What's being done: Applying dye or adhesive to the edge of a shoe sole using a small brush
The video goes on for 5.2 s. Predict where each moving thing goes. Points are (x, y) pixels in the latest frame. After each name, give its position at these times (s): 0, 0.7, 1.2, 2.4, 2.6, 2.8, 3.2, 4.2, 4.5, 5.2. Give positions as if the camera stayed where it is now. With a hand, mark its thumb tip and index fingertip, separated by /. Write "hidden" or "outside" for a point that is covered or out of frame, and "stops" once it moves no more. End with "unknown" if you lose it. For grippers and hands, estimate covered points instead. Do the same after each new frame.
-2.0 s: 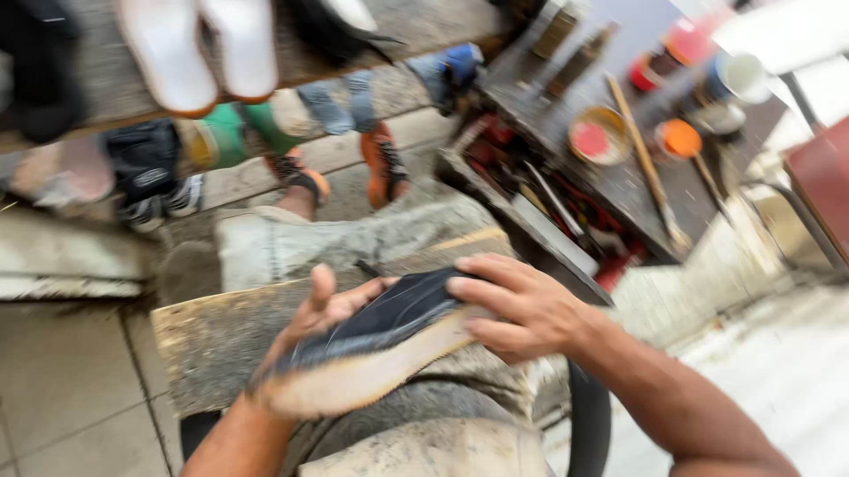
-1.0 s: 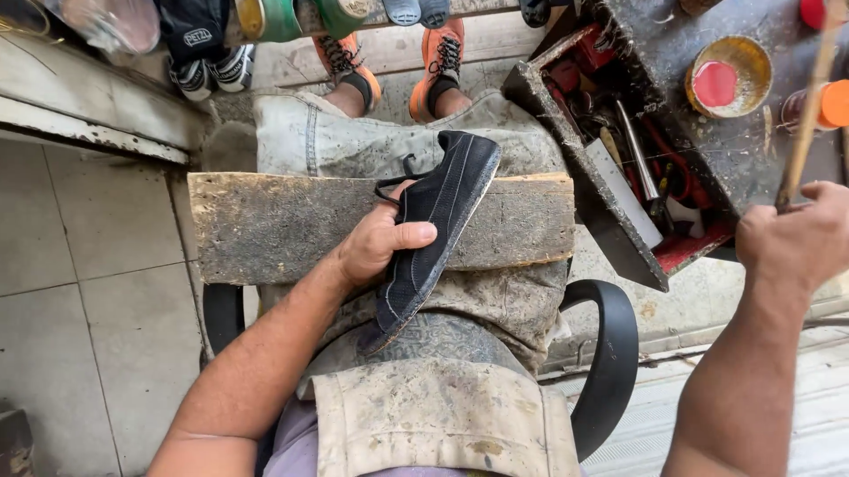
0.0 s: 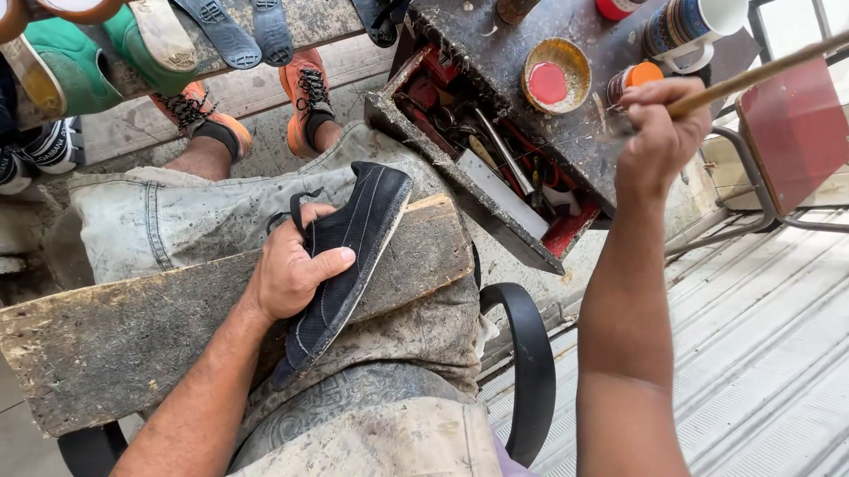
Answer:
long wooden-handled brush: (736, 83) (730, 195) (721, 44) (660, 145) (693, 118) (681, 126) (530, 236) (550, 196) (536, 202) (507, 235)
right hand: (640, 105)/(651, 107) (660, 146)/(639, 153) (583, 71)/(589, 68) (611, 95)/(611, 107) (711, 73)/(686, 100) (684, 139)/(669, 120) (440, 236)/(464, 218) (455, 184)/(473, 174) (444, 195)/(466, 186) (428, 232)/(450, 221)

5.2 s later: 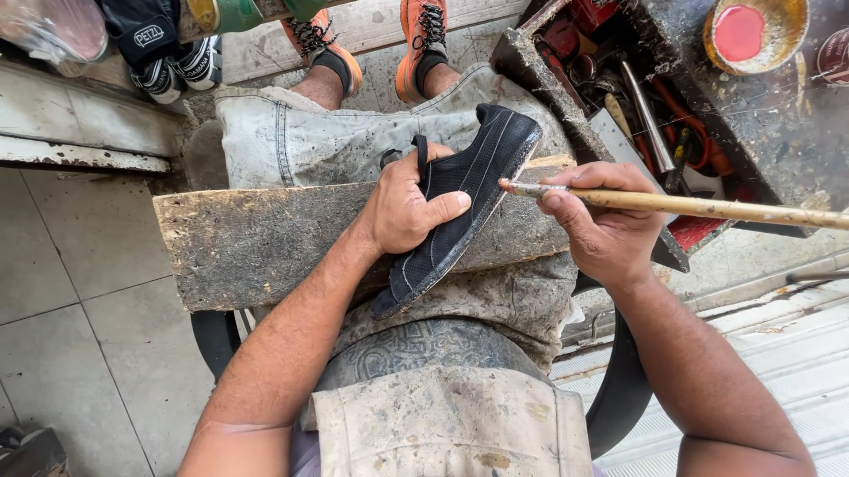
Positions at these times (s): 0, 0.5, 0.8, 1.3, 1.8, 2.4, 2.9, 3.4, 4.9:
black sneaker without outsole: (464, 212) (466, 209) (465, 211) (464, 211) (465, 213) (466, 212) (465, 210) (469, 210) (452, 239)
long wooden-handled brush: (683, 205) (670, 230) (657, 247) (681, 216) (735, 148) (721, 165) (674, 220) (634, 271) (736, 256)
left hand: (464, 197)/(454, 170) (463, 197)/(454, 169) (463, 198)/(454, 170) (463, 197)/(455, 171) (464, 198)/(456, 172) (466, 199)/(457, 170) (462, 198)/(453, 168) (467, 199)/(457, 169) (446, 227)/(456, 188)
right hand: (555, 192)/(584, 184) (529, 217)/(555, 212) (513, 236)/(539, 233) (546, 199)/(573, 192) (594, 134)/(626, 120) (584, 158)/(623, 137) (538, 219)/(570, 201) (505, 274)/(532, 257) (568, 204)/(599, 207)

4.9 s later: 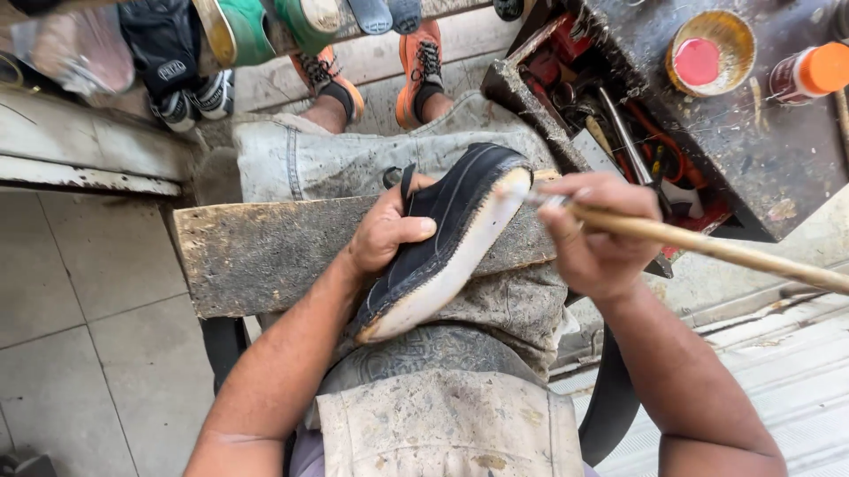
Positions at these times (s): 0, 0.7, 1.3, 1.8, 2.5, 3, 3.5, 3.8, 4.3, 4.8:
black sneaker without outsole: (447, 241) (437, 267) (444, 266) (455, 241) (435, 278) (406, 251) (395, 240) (400, 238) (423, 221) (453, 223)
long wooden-handled brush: (690, 240) (782, 226) (728, 254) (617, 293) outside outside outside outside (842, 40) (674, 271)
left hand: (442, 229)/(450, 196) (415, 285)/(415, 236) (432, 280)/(430, 231) (441, 253)/(434, 202) (404, 294)/(432, 232) (385, 262)/(392, 212) (386, 244)/(376, 196) (392, 238)/(386, 189) (423, 233)/(414, 179) (455, 243)/(421, 160)
right hand: (547, 203)/(573, 203) (583, 231)/(623, 222) (579, 240)/(634, 229) (502, 300)/(538, 282) (760, 47)/(770, 35) (786, 46)/(809, 33) (817, 64)/(797, 62) (810, 39)/(796, 53) (828, 49)/outside (558, 276)/(585, 250)

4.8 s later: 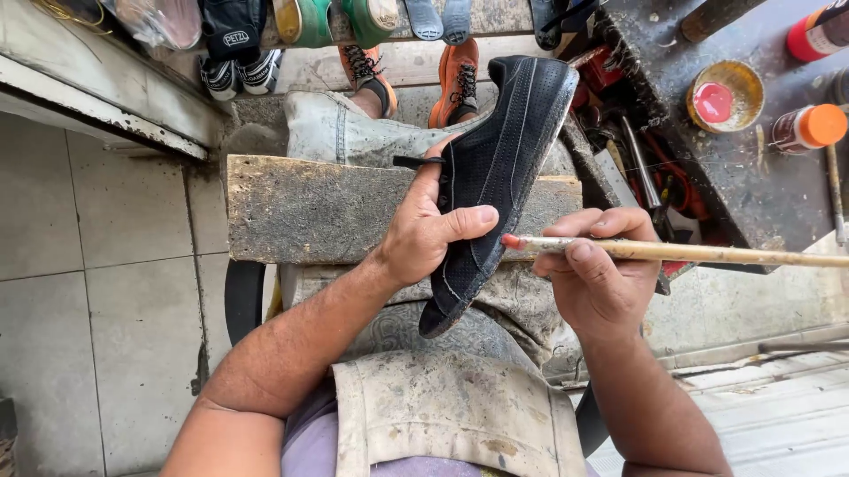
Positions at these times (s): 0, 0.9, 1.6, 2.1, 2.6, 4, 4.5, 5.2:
black sneaker without outsole: (497, 188) (505, 189) (484, 173) (481, 173) (487, 185) (483, 215) (480, 220) (483, 206)
long wooden-handled brush: (683, 252) (684, 255) (634, 330) (649, 311) (680, 273) (700, 286) (706, 263) (678, 220)
left hand: (498, 204)/(478, 131) (501, 229)/(484, 141) (490, 192)/(467, 124) (488, 197)/(462, 125) (489, 209)/(471, 137) (483, 234)/(483, 166) (482, 234)/(481, 172) (478, 213)/(475, 166)
right hand: (581, 249)/(607, 230) (594, 249)/(623, 231) (539, 312)/(576, 302) (546, 292)/(598, 277) (563, 247)/(616, 238) (567, 252)/(609, 245) (578, 236)/(623, 222) (591, 206)/(634, 210)

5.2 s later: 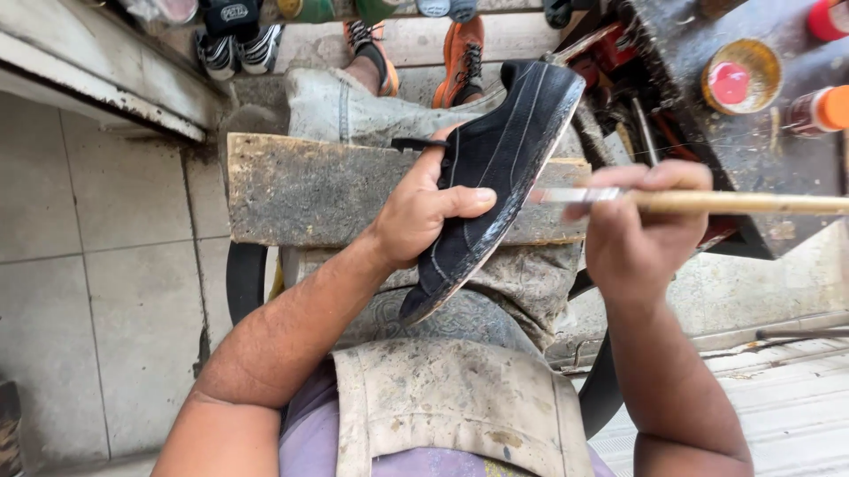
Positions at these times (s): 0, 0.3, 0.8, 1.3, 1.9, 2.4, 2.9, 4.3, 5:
black sneaker without outsole: (494, 188) (496, 189) (483, 164) (469, 149) (467, 149) (473, 158) (481, 162) (488, 177) (459, 226)
long wooden-handled brush: (696, 201) (722, 184) (635, 230) (620, 318) (590, 368) (634, 293) (676, 223) (637, 260) (691, 302)
left hand: (488, 195)/(485, 147) (480, 199)/(483, 144) (490, 174)/(473, 120) (480, 156)/(456, 103) (473, 155)/(438, 100) (478, 163)/(439, 103) (485, 180)/(455, 113) (491, 196)/(471, 125) (455, 190)/(464, 167)
right hand: (606, 187)/(651, 191) (625, 171)/(669, 171) (559, 238)/(599, 220) (519, 299)/(576, 288) (487, 329)/(539, 325) (537, 273)/(596, 265) (562, 206)/(620, 195) (551, 271)/(596, 246) (492, 293)/(520, 286)

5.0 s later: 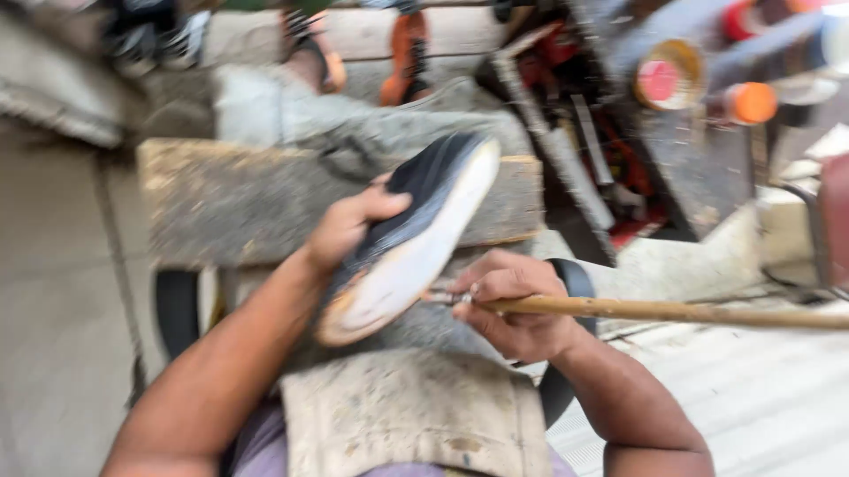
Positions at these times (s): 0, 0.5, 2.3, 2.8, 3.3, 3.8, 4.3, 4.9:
black sneaker without outsole: (411, 238) (358, 230) (398, 216) (423, 213) (406, 201) (411, 210) (441, 234) (451, 218)
long wooden-handled brush: (637, 310) (848, 69) (664, 205) (642, 270) (655, 241) (649, 276) (661, 328) (650, 394)
left hand: (404, 202)/(412, 176) (322, 172)/(370, 155) (410, 297)/(395, 167) (430, 234)/(438, 194) (417, 220)/(439, 196) (416, 222)/(434, 186) (436, 279)/(443, 184) (440, 304)/(448, 182)
right hand: (448, 313)/(475, 304) (709, 74)/(717, 70) (603, 201)/(635, 192) (537, 277)/(573, 247) (544, 245)/(581, 221) (541, 277)/(585, 257) (544, 307)/(599, 294) (515, 334)/(567, 341)

